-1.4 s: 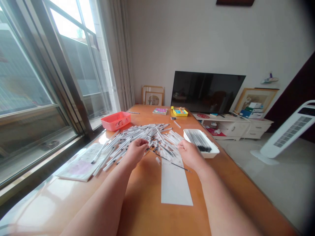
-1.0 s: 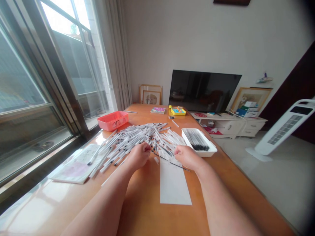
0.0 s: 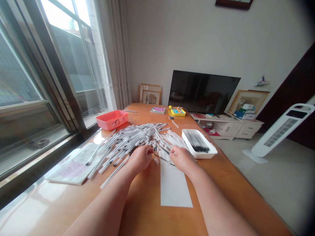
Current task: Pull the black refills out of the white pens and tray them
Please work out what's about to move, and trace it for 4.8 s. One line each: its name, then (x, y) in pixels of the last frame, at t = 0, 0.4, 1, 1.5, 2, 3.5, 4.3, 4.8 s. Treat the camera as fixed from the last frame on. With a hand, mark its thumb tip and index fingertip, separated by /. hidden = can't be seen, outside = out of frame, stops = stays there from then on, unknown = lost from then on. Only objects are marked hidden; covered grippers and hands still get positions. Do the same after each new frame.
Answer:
black pen refill: (170, 163) (170, 163) (170, 163) (170, 163) hidden (172, 166) (177, 145) (173, 149)
translucent white pen barrel: hidden hidden (156, 159) (156, 158) (158, 158) (159, 164) (164, 155) (165, 154)
left hand: (148, 156)/(153, 155) (148, 156)/(153, 155) (149, 154)/(153, 155) (157, 153)/(157, 156) (160, 145)/(158, 153) (162, 148)/(163, 152) (168, 156)/(170, 157) (168, 157)/(170, 159)

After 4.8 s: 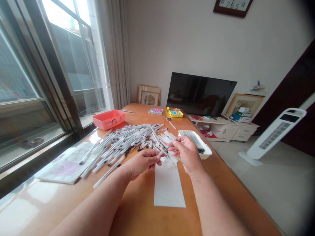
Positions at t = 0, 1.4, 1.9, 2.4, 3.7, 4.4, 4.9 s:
left hand: (163, 156)/(165, 159) (159, 152)/(161, 154) (160, 152)/(161, 156) (161, 154)/(162, 159) (162, 158)/(162, 165) stops
right hand: (174, 141)/(176, 142) (168, 150)/(168, 154) (168, 151)/(168, 151) (164, 150)/(164, 149) (163, 155)/(164, 156) (163, 148)/(165, 159) (163, 148)/(166, 159)

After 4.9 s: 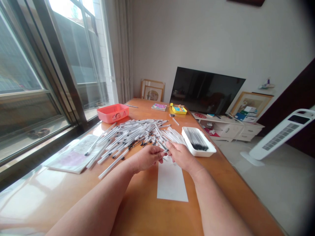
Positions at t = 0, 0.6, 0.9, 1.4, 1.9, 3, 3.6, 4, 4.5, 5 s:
translucent white pen barrel: (165, 151) (165, 152) (165, 151) (167, 147) (168, 148) (171, 143) (181, 137) (183, 136) (181, 137) (175, 138)
left hand: (168, 154)/(165, 161) (168, 153)/(165, 160) (167, 152)/(164, 159) (166, 149)/(166, 156) (166, 151)/(163, 157) (151, 140)/(153, 139) (155, 150)/(155, 152) (157, 156)/(155, 155) (157, 158)/(155, 155) (159, 142)/(155, 142)
right hand: (168, 143)/(170, 155) (168, 145)/(172, 155) (168, 144)/(172, 153) (171, 141)/(175, 150) (172, 141)/(174, 149) (181, 135)/(180, 145) (194, 131)/(190, 140) (198, 131)/(194, 139) (195, 132)/(191, 138) (192, 133)/(187, 136)

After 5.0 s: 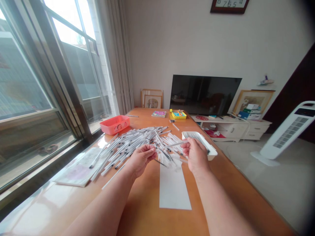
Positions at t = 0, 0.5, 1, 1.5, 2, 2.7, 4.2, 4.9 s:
translucent white pen barrel: (173, 145) (171, 146) (161, 149) (155, 149) (155, 150) (156, 150) (195, 142) hidden
left hand: (157, 149)/(154, 150) (157, 149)/(154, 149) (149, 145)/(147, 143) (150, 144)/(150, 142) (151, 143)/(151, 143) (151, 144)/(151, 143) (148, 143)/(147, 143) (148, 143)/(146, 144)
right hand: (188, 138)/(185, 141) (185, 139)/(182, 142) (169, 149)/(170, 150) (159, 155)/(155, 153) (159, 157)/(156, 155) (159, 155)/(157, 155) (200, 143)/(200, 145) (209, 138)/(207, 135)

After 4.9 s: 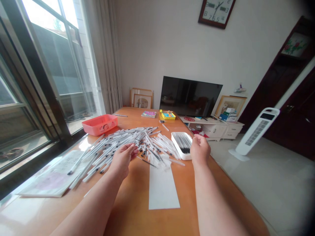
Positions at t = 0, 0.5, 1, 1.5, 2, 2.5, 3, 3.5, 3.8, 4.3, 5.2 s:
translucent white pen barrel: (177, 162) (177, 162) (177, 162) (177, 162) (177, 162) (168, 158) (168, 160) (164, 163) (156, 161) (154, 161) (153, 164)
black pen refill: hidden hidden (155, 154) (154, 154) (150, 155) (145, 154) (144, 154) (143, 152) (142, 150) (144, 151) hidden
left hand: (138, 144)/(135, 145) (137, 144)/(135, 145) (139, 145)/(136, 147) (141, 145)/(139, 147) (150, 150)/(150, 155) (144, 147)/(142, 152) (143, 147)/(142, 152) (141, 145)/(140, 149) (138, 144)/(137, 146) (141, 145)/(141, 147) (137, 141)/(146, 145)
right hand: (196, 139)/(194, 136) (167, 154)/(166, 156) (163, 159)/(163, 161) (162, 157)/(163, 159) (154, 157)/(156, 160) (171, 157)/(171, 158) (174, 165)/(173, 163) (163, 159)/(164, 160) (159, 166)/(158, 164) (158, 166)/(157, 165) (154, 162)/(155, 162)

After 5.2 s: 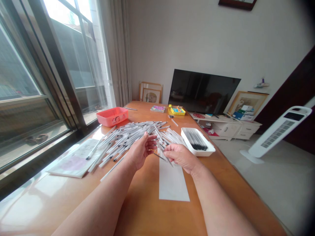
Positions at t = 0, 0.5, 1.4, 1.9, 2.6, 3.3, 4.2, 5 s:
translucent white pen barrel: (165, 156) (165, 154) (145, 140) (143, 140) (140, 140) (153, 145) (161, 149) (161, 149)
left hand: (149, 133)/(157, 138) (163, 145)/(163, 147) (147, 137)/(149, 136) (146, 137)/(148, 136) (146, 137)/(146, 137) (157, 141)/(160, 144) (163, 149)/(163, 156) (164, 150)/(164, 156)
right hand: (165, 154)/(165, 155) (166, 150)/(165, 152) (171, 146)/(168, 144) (164, 147)/(162, 149) (153, 148)/(153, 147) (165, 142)/(165, 142) (168, 147)/(168, 144) (167, 148)/(165, 147)

